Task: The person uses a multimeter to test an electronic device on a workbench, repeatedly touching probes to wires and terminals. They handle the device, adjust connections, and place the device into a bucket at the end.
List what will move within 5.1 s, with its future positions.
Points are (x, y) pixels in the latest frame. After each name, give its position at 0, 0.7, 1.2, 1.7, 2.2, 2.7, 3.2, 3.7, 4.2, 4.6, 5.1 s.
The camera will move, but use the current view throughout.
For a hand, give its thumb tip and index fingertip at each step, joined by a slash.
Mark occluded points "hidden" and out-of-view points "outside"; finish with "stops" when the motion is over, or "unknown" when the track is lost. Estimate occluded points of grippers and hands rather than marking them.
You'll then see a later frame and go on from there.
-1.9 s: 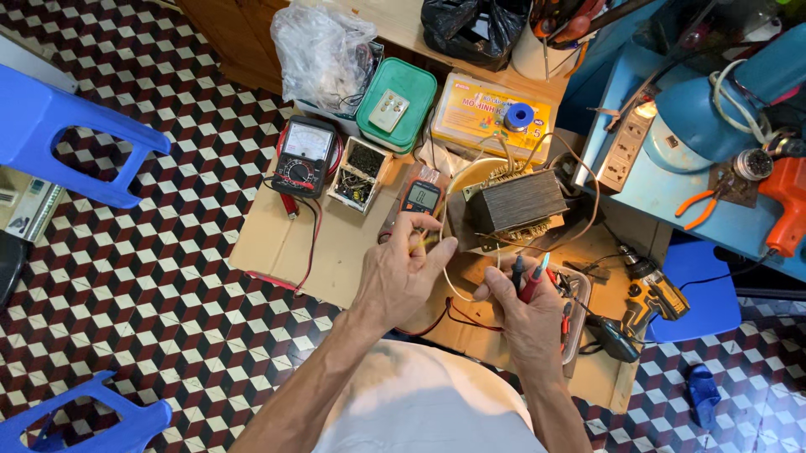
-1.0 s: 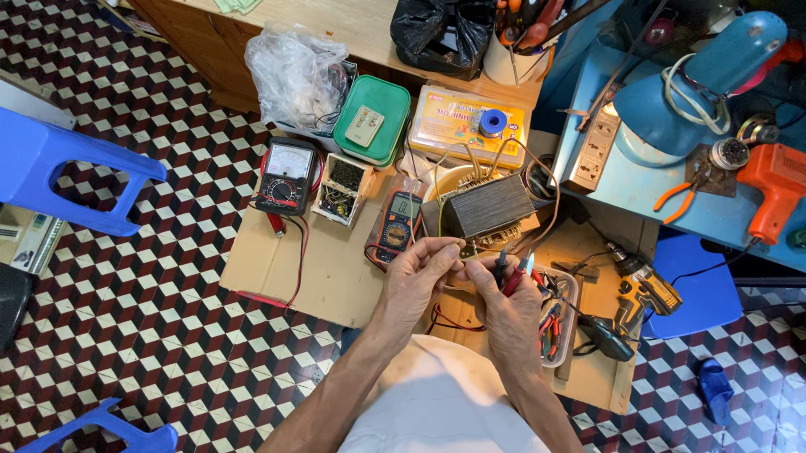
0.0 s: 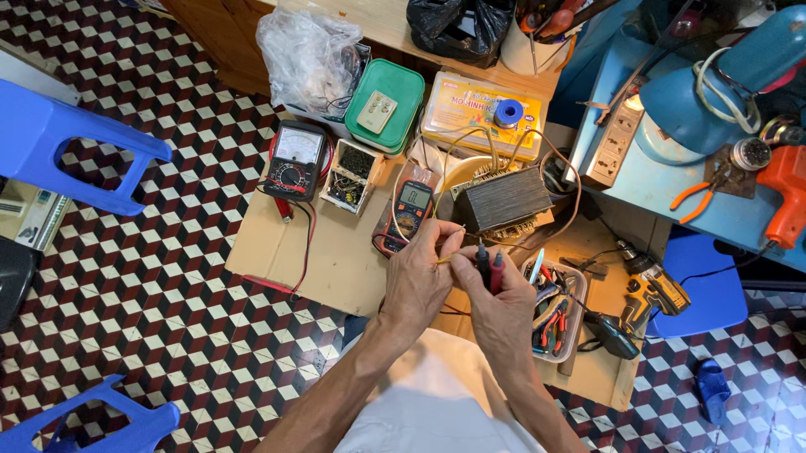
red multimeter probe: (496, 273) (494, 259) (478, 266) (475, 265) (472, 293) (478, 291) (470, 292) (453, 311) (452, 305) stops
black multimeter probe: (482, 263) (474, 245) (467, 259) hidden hidden hidden hidden hidden hidden hidden hidden
left hand: (460, 238)/(452, 231) (455, 243)/(461, 235) (459, 243)/(463, 242) (460, 244)/(455, 241) (458, 251)/(457, 239) (459, 251)/(458, 238) (461, 254)/(460, 243) (458, 273)/(459, 262) (453, 268)/(456, 255) stops
right hand: (458, 261)/(457, 254) (478, 262)/(465, 265) (468, 270)/(454, 271) (482, 273)/(472, 249) (475, 272)/(462, 247) (481, 270)/(467, 248) (480, 277)/(473, 254) (463, 298)/(468, 272) (463, 293)/(466, 265) stops

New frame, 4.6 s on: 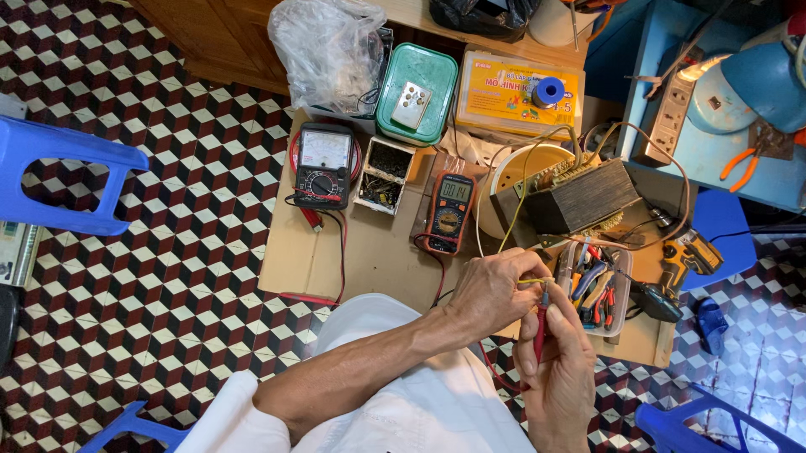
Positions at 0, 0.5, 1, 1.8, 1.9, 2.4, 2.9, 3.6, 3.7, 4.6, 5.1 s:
yellow wire: (514, 216) (512, 219) (513, 217) (514, 216) (514, 216) (514, 217) (515, 216) (517, 217) (518, 216) (539, 214) (531, 222)
right hand: (558, 313)/(544, 283) (557, 310)/(543, 280) (556, 310)/(542, 280) (556, 307)/(542, 279) (556, 307)/(542, 278) (557, 308)/(542, 279) (556, 308)/(542, 277) (555, 308)/(541, 278) (554, 307)/(541, 276) (544, 307)/(530, 278) (573, 309)/(556, 285)

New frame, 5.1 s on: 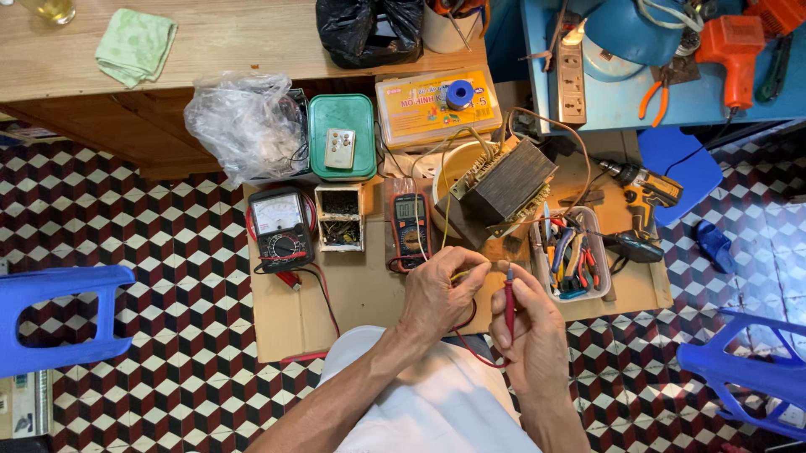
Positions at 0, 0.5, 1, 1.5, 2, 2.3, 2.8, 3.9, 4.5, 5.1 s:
red multimeter probe: (509, 306) (506, 282) (506, 276) (509, 262) (496, 271) (480, 277) (467, 276) (482, 281) (502, 281) (485, 291)
black multimeter probe: (463, 342) (459, 273) (450, 267) (440, 277) (414, 256) (408, 257) (405, 249) (490, 247) (490, 247) (461, 258)
yellow wire: (447, 220) (444, 205) (444, 203) (437, 210) (425, 218) (425, 218) (425, 218) (421, 225) (442, 196) (441, 201)
left hand: (484, 268)/(481, 264) (456, 256)/(456, 255) (441, 250)/(442, 249) (427, 256)/(429, 254) (388, 229)/(392, 227) (379, 220)/(386, 220) (376, 214)/(385, 214) (451, 264)/(450, 244) (447, 239)/(459, 225) (444, 238)/(457, 231)
right hand: (522, 284)/(502, 266) (494, 281)/(485, 270) (493, 274)/(481, 267) (495, 261)/(482, 256) (485, 270)/(471, 265) (467, 276)/(453, 273) (458, 274)/(442, 276) (455, 270)/(453, 266) (483, 276)/(483, 252) (462, 288)/(457, 269)

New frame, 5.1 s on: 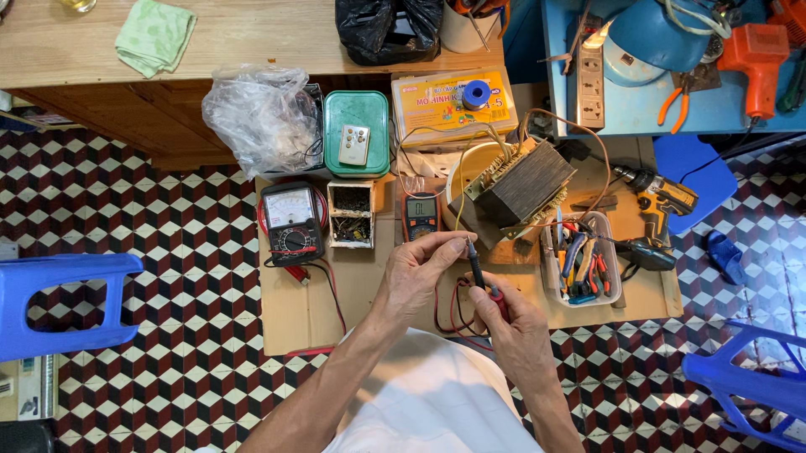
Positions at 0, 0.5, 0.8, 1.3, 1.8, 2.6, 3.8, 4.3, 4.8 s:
red multimeter probe: (497, 299) (509, 287) (501, 280) (504, 270) (502, 265) (502, 265) (515, 265) stops
black multimeter probe: (475, 266) (453, 283) (468, 316) (468, 324) (471, 325) (473, 327) hidden hidden hidden
yellow wire: (460, 209) (443, 215) (448, 231) (447, 234) (447, 238) (447, 238) (450, 238) (446, 239) (442, 237)
left hand: (459, 245)/(472, 239) (448, 251)/(453, 249) (474, 279)/(477, 279) (478, 286)/(484, 282) (485, 289)/(489, 288) (486, 291)/(491, 289) (515, 296)/(514, 293) (509, 297)/(512, 291) (510, 294)/(517, 287)
right hand: (474, 296)/(470, 276) (507, 278)/(494, 258) (509, 252)/(503, 238) (513, 245)/(507, 233) (508, 246)/(503, 234) (507, 244)/(502, 231) (525, 263)/(521, 246) stops

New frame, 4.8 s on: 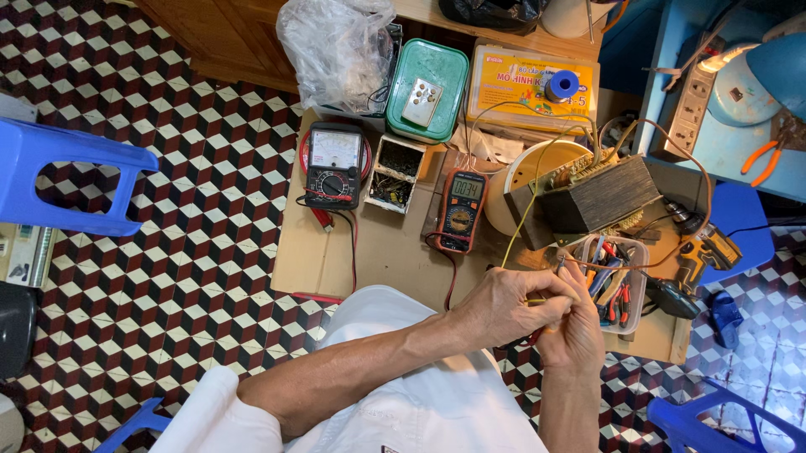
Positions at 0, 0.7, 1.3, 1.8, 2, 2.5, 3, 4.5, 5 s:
red multimeter probe: (559, 273) (551, 308) (552, 322) (548, 325) (543, 326) (541, 328) (540, 327) (680, 329) (731, 356)
black multimeter probe: hidden (535, 320) (548, 307) (546, 311) (545, 310) (544, 309) (544, 310) (679, 304) hidden
transformer with wire leads: (612, 193) (612, 193) (612, 193) (612, 193) (612, 193) (612, 193) (612, 193) (612, 193) (607, 212)
cream plastic bucket: (542, 179) (542, 179) (542, 179) (542, 179) (542, 179) (542, 179) (542, 179) (542, 179) (552, 201)
left hand: (564, 305)/(571, 299) (559, 275)/(565, 275) (559, 262)/(566, 259) (564, 274)/(564, 271) (566, 275)/(564, 270) (567, 276)/(569, 275) (568, 275)/(567, 272) (535, 247)/(538, 220) (620, 269)/(586, 203)
right hand: (566, 275)/(567, 256) (560, 283)/(558, 266) (557, 293)/(557, 276) (555, 293)/(552, 275) (553, 292)/(547, 275) (549, 295)/(544, 277) (548, 294)/(542, 278) (694, 315)/(691, 303) (684, 269)/(705, 233)

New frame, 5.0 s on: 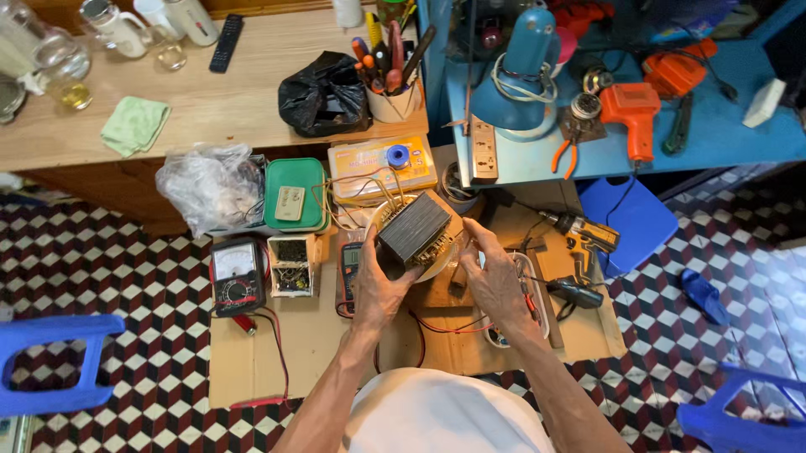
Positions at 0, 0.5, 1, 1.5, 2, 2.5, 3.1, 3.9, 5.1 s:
transformer with wire leads: (414, 229) (406, 232) (399, 236) (392, 234) (378, 224) (390, 219) (420, 225) (383, 229) (398, 229)
brown wooden board: (392, 258) (376, 264) (374, 268) (377, 265) (391, 272) (411, 271) (420, 251) (300, 335) (382, 280)
cream plastic bucket: (414, 239) (400, 246) (389, 247) (379, 226) stops
left hand: (421, 267)/(376, 226) (415, 262)/(377, 229) (409, 267)/(371, 234) (393, 270)/(351, 233) (352, 269)/(344, 259) (374, 260)/(361, 254) (382, 266)/(359, 258) (248, 352)/(249, 350) (333, 289)/(333, 291)
right hand: (464, 250)/(468, 218) (484, 264)/(478, 246) (417, 262)/(424, 220) (370, 258)/(389, 208) (356, 250)/(382, 174) (377, 248)/(394, 176) (399, 241)/(439, 179) (361, 246)/(389, 182) (378, 251)/(405, 184)

